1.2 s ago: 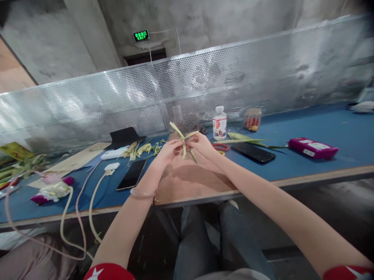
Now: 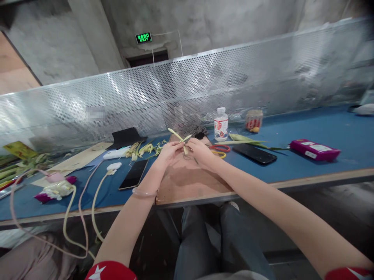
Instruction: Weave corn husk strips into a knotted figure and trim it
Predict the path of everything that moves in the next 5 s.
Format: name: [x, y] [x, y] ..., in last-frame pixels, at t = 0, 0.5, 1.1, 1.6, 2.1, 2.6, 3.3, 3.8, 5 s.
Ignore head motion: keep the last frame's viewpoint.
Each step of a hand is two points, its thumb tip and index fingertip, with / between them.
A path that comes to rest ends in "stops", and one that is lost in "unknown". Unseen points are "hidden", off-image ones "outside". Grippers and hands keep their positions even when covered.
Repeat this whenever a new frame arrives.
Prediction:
left hand: [185, 144]/[184, 144] [188, 143]/[187, 144] [184, 140]/[181, 144] [185, 146]/[182, 148] [189, 150]/[187, 151] [189, 147]/[185, 149] [190, 146]/[187, 148] [187, 144]/[182, 145] [188, 144]/[185, 142]
right hand: [186, 149]/[184, 151] [187, 141]/[188, 144] [190, 138]/[191, 137] [186, 146]/[183, 148] [190, 145]/[187, 148] [191, 137]/[195, 128] [192, 141]/[185, 141] [188, 142]/[183, 143] [188, 142]/[187, 142]

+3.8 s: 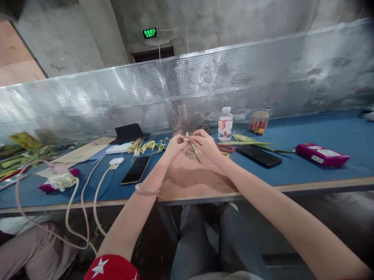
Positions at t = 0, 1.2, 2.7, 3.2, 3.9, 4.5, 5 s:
left hand: [191, 142]/[185, 143] [191, 142]/[189, 140] [188, 140]/[185, 135] stops
right hand: [192, 140]/[187, 140] [192, 140]/[191, 140] [191, 140]/[190, 137] [192, 139]/[190, 137] [191, 140]/[189, 137] [191, 140]/[188, 137] [193, 137]/[189, 131]

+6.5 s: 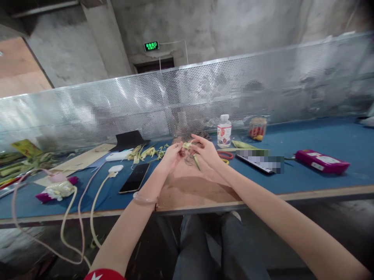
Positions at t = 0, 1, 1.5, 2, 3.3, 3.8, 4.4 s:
right hand: [192, 146]/[189, 136] [199, 141]/[194, 143] [200, 139]/[196, 142] [189, 145]/[189, 150] [195, 143]/[192, 145] [193, 145]/[192, 149] [197, 142]/[196, 148]

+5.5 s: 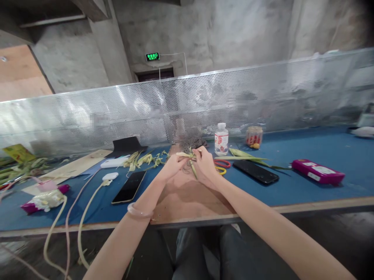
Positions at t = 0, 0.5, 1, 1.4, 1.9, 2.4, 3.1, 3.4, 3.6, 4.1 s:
knotted corn husk strips: [191, 156] [188, 156] [184, 157] [181, 158] [182, 159] [185, 159] [186, 160] [185, 159] [185, 160] [188, 162]
left hand: [190, 158]/[194, 160] [188, 157]/[189, 159] [181, 150]/[181, 157] [179, 149]/[179, 156] [179, 149]/[180, 156] [181, 154]/[182, 157] [187, 161]/[186, 157] [187, 162]/[186, 158] [187, 164]/[186, 160] [184, 164]/[186, 161]
right hand: [195, 150]/[195, 154] [193, 151]/[192, 155] [186, 158]/[186, 160] [183, 163]/[182, 168] [183, 166]/[182, 170] [187, 162]/[186, 163] [190, 162]/[188, 161] [191, 163]/[187, 162] [191, 164]/[185, 165] [190, 159]/[188, 161]

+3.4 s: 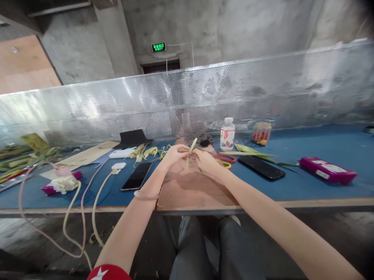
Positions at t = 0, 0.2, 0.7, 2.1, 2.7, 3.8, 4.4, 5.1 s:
left hand: [193, 154]/[191, 151] [192, 156]/[191, 153] [189, 157]/[191, 154] [194, 157]/[194, 151] [188, 152]/[188, 152] [191, 155]/[192, 151] [192, 153]/[192, 149] [185, 147]/[186, 152]
right hand: [196, 156]/[191, 155] [196, 157]/[190, 157] [195, 152]/[193, 154] [197, 146]/[197, 152] [192, 155]/[193, 155] [194, 151]/[192, 151] [194, 151]/[191, 148] [190, 155]/[189, 144]

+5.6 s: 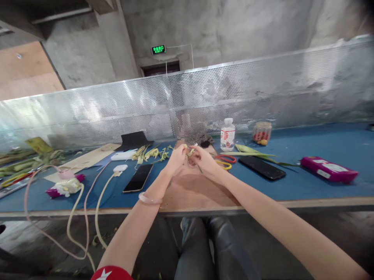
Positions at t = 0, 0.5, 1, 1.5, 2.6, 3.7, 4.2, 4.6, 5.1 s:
left hand: [187, 148]/[187, 154] [187, 148]/[189, 152] [173, 139]/[180, 145] [190, 149]/[192, 150] [192, 153]/[188, 150] [191, 150]/[191, 150] [188, 148]/[188, 150] stops
right hand: [191, 157]/[188, 148] [194, 157]/[192, 156] [197, 154]/[192, 154] [194, 156]/[193, 155] [196, 148]/[194, 149] [196, 149]/[196, 153] [189, 155]/[188, 159] [187, 158]/[189, 165] [190, 154]/[190, 158]

